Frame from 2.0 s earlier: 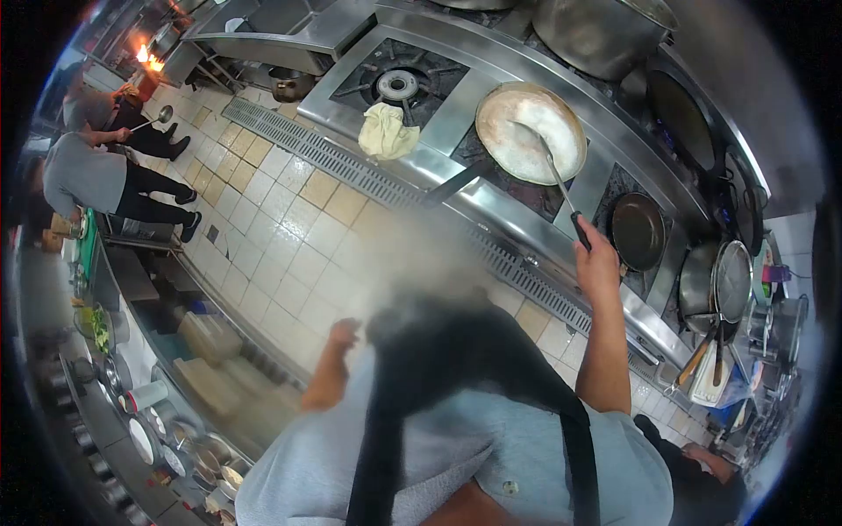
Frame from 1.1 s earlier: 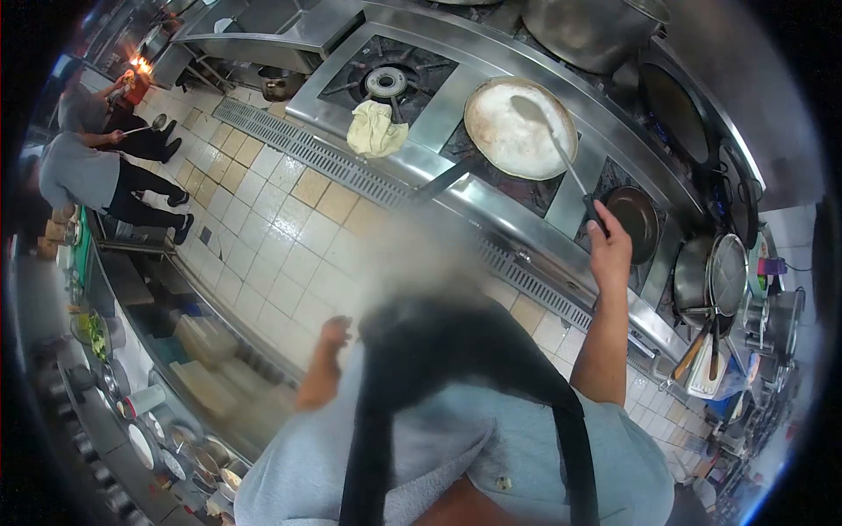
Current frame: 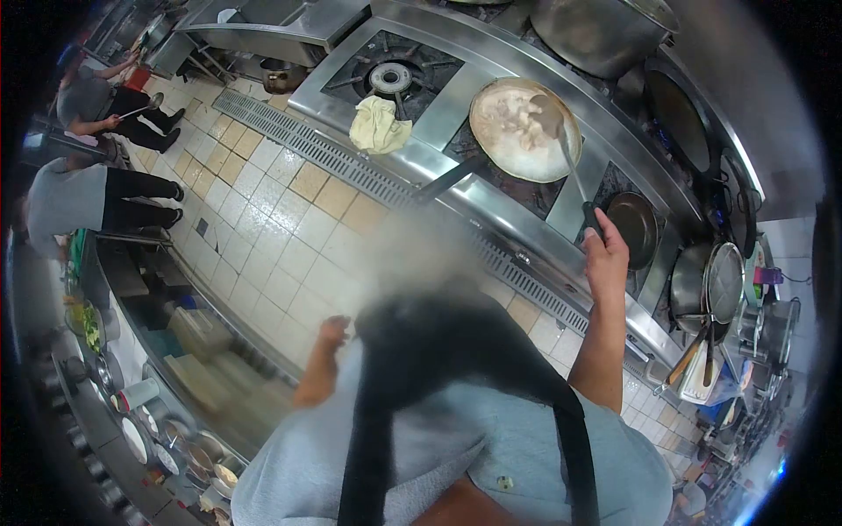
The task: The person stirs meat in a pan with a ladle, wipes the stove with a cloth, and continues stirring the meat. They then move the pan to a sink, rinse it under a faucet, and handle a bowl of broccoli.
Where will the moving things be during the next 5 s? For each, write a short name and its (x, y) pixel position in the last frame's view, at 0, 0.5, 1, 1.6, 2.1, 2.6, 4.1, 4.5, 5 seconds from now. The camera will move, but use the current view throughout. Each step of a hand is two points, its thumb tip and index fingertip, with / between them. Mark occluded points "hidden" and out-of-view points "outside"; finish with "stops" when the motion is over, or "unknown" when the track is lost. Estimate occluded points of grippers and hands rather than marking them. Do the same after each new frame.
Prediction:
long metal ladle with black handle: (572, 168) (550, 166) (585, 189) (552, 179) (566, 196) (553, 200) (679, 263) (663, 277) (663, 274)
left hand: (349, 316)/(343, 314) (348, 316)/(344, 308) (346, 314)/(345, 307) (347, 316)/(343, 306) (349, 316)/(344, 312) (347, 317)/(344, 307) (468, 223)/(468, 220) (474, 222)/(470, 219) (474, 222)/(469, 216)
right hand: (589, 228)/(593, 211) (561, 219)/(567, 197) (621, 260)/(622, 230) (581, 234)/(586, 211) (572, 233)/(577, 219) (572, 235)/(570, 220) (659, 309)/(672, 298) (642, 316)/(656, 305) (638, 317)/(647, 310)

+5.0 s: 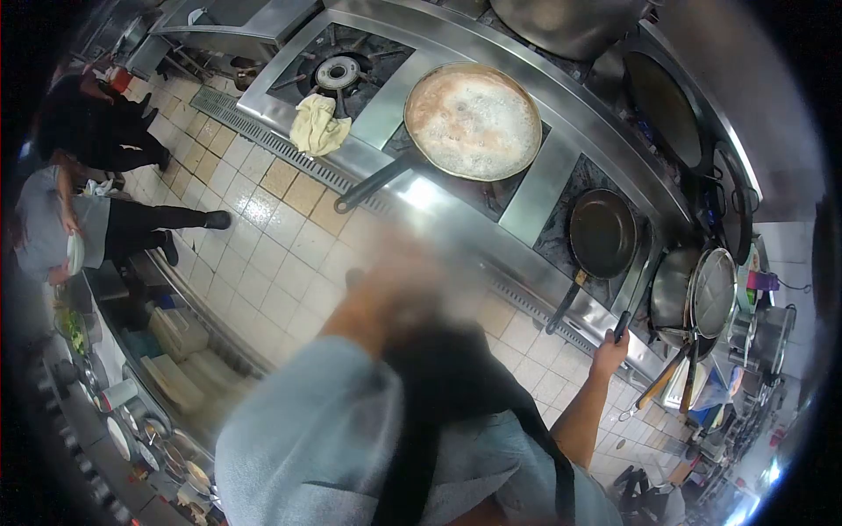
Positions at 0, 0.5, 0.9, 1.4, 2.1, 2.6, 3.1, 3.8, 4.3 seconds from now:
long metal ladle with black handle: (641, 283) (637, 245) (499, 123) outside outside hidden hidden hidden hidden
large frying pan with meat: (471, 122) (471, 122) (471, 122) (471, 122) (471, 122) (471, 122) (452, 102) (327, 16) outside
left hand: (424, 223)/(420, 216) (421, 227)/(418, 221) (314, 279)/(315, 271) (263, 322)/(262, 310) (221, 247)/(220, 253) (201, 151)/(207, 151) (204, 104)/(209, 105) (205, 155)/(207, 156) (177, 125)/(179, 129)
right hand: (609, 330)/(622, 322) (611, 312)/(621, 300) (515, 215)/(526, 190) (305, 35)/(321, 16) outside outside (365, 156)/(356, 159) (247, 93)/(248, 97) (207, 38)/(212, 38)

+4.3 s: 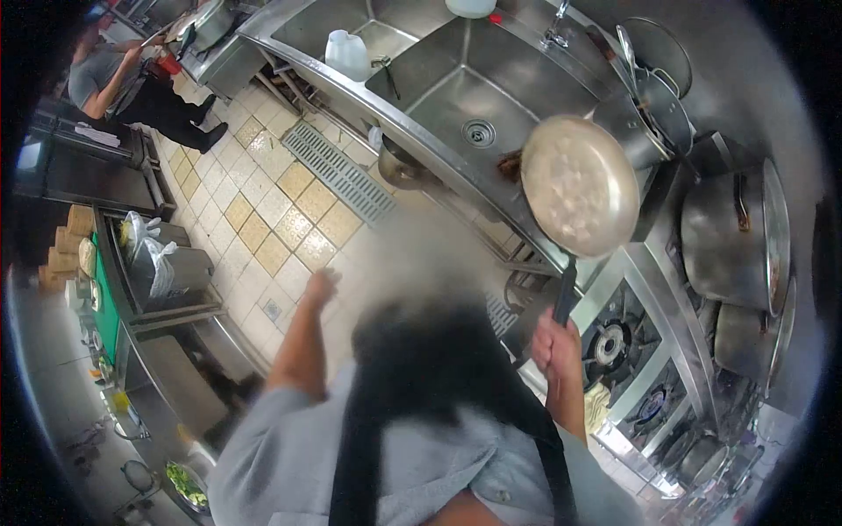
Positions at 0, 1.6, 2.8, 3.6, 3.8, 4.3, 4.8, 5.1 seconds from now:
large frying pan with meat: (580, 185) (487, 117) stops
left hand: (339, 274)/(333, 269) (341, 285)/(337, 289) (341, 293)/(338, 299) (315, 391)/(324, 395) (321, 398)/(325, 401) (228, 492)/(235, 494) (203, 514)/(207, 517) (214, 512)/(219, 514)
right hand: (548, 314)/(552, 315) (549, 76)/(547, 85) (524, 82)/(522, 80) (335, 160)/(340, 155) (319, 174)/(323, 170) (188, 229)/(190, 227) (238, 232)/(245, 232) (234, 255)/(242, 253)

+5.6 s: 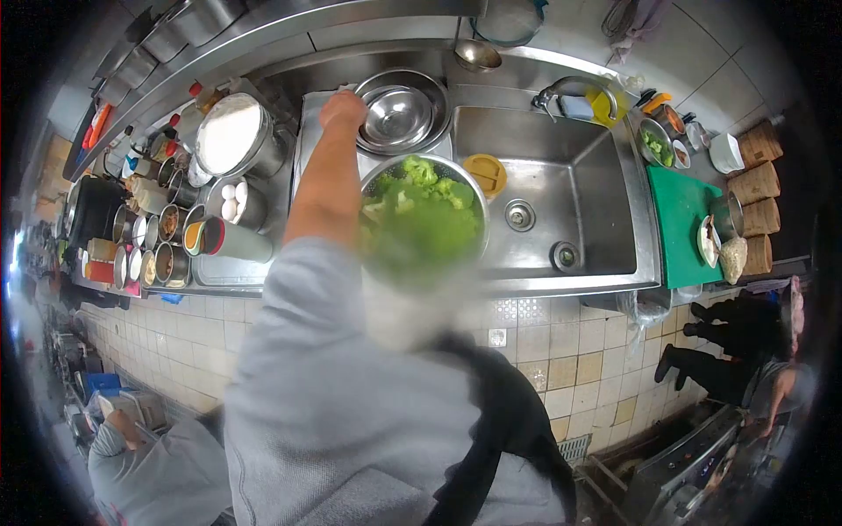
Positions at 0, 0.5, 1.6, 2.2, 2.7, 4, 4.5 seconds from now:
small steel bowl: (393, 117) (384, 94) (602, 288) outside outside outside outside
left hand: (354, 101)/(347, 98) (353, 83)/(346, 81) (561, 258)/(562, 261) (553, 523)/(557, 522) outside outside outside
right hand: (539, 447)/(535, 445) (535, 452)/(532, 450) (497, 495)/(496, 494) outside outside outside outside

